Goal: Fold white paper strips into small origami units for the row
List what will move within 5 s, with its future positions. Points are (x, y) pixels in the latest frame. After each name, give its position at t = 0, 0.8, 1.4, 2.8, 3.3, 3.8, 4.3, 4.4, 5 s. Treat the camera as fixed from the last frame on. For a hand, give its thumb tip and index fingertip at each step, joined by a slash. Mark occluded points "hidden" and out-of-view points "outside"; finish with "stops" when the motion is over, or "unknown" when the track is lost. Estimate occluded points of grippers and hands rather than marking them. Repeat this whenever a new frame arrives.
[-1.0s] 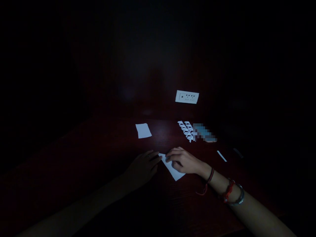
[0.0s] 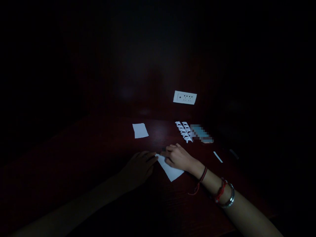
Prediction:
white paper sheet: (171, 169) (168, 168) (166, 169) (160, 176) stops
left hand: (151, 167)/(159, 158) (148, 167)/(156, 158) (155, 172)/(162, 166) (153, 172)/(163, 165) (152, 173)/(163, 166) (151, 172)/(162, 166) (150, 172)/(163, 167) (150, 173)/(163, 167) (153, 172)/(163, 167)
right hand: (166, 159)/(162, 156) (176, 157)/(174, 160) (169, 162)/(168, 158) (172, 167)/(169, 170) (172, 167)/(167, 170) (173, 167)/(167, 170) (172, 167)/(165, 169) (172, 167)/(165, 169) (169, 164)/(163, 165)

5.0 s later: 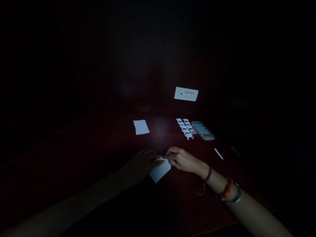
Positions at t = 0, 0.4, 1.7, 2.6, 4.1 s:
left hand: (153, 167)/(164, 163) (153, 170)/(164, 163) (155, 156)/(157, 158) (154, 158)/(156, 160) (155, 155)/(157, 156)
right hand: (169, 160)/(163, 161) (169, 160)/(166, 161) (165, 157)/(164, 157) (171, 155)/(171, 156) (163, 157)/(161, 159)

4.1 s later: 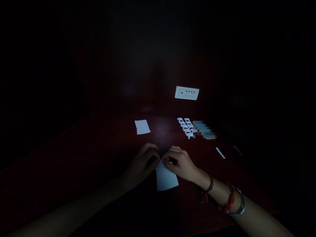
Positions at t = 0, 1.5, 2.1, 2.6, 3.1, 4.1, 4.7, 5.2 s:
white paper sheet: (166, 176) (162, 167) (165, 168) (166, 169) (165, 170) stops
left hand: (158, 159)/(160, 160) (156, 155)/(160, 146) (158, 163)/(160, 145) (159, 164)/(162, 147) (158, 165)/(164, 149) (159, 166)/(164, 148) (160, 167)/(166, 149) (158, 166)/(165, 150)
right hand: (165, 161)/(163, 163) (168, 160)/(164, 155) (169, 158)/(164, 156) (167, 160)/(164, 157) (169, 154)/(171, 159) (171, 155)/(169, 146) (171, 155)/(171, 146) (171, 156)/(169, 148)

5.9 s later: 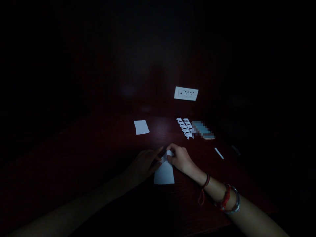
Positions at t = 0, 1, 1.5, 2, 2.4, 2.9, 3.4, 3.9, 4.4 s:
white paper sheet: (164, 170) (163, 171) (163, 173) (159, 164) (161, 165) (161, 169) (157, 170) (156, 172) (156, 174)
left hand: (160, 163)/(164, 148) (157, 159)/(161, 156) (158, 162)/(159, 163) (159, 157)/(159, 155) (157, 157)/(160, 155) (157, 157)/(160, 157) (158, 157)/(160, 156) (157, 158)/(159, 158) (159, 159)/(159, 153)
right hand: (170, 157)/(166, 153) (169, 157)/(165, 157) (164, 161)/(162, 160) (166, 156)/(161, 153) (165, 155)/(161, 155) (164, 155)/(160, 153) (165, 154)/(162, 158) (162, 159)/(162, 159) (163, 157)/(162, 160)

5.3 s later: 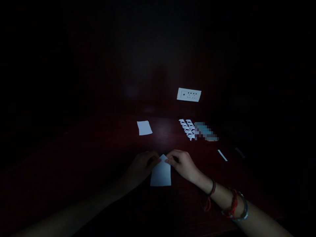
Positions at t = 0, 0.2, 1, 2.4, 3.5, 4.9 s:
white paper sheet: (161, 172) (161, 171) (169, 169) (165, 167) (163, 168) (166, 168)
left hand: (160, 158)/(160, 162) (159, 157)/(157, 162) (157, 174)/(164, 170) (154, 173)/(163, 167) (151, 171)/(164, 166) (150, 171)/(164, 167)
right hand: (167, 160)/(166, 161) (167, 159)/(165, 160) (173, 164)/(170, 154) (174, 175)/(168, 176) (177, 176)/(166, 176) (175, 170)/(166, 166)

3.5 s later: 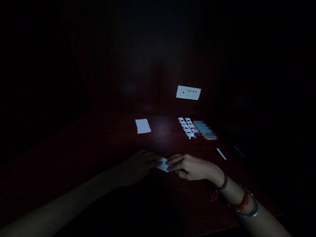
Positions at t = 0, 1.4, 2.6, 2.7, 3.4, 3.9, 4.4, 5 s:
left hand: (150, 168)/(164, 163) (150, 169)/(165, 163) (150, 167)/(163, 163) (150, 168)/(163, 163) (156, 169)/(163, 160) (157, 159)/(163, 155) (160, 161)/(163, 161) (158, 179)/(165, 174)
right hand: (178, 173)/(167, 173) (176, 167)/(167, 163) (186, 168)/(178, 168) (188, 168)/(181, 170) (174, 165)/(167, 158) (173, 159)/(168, 158) (171, 159)/(166, 159) (175, 160)/(172, 152)

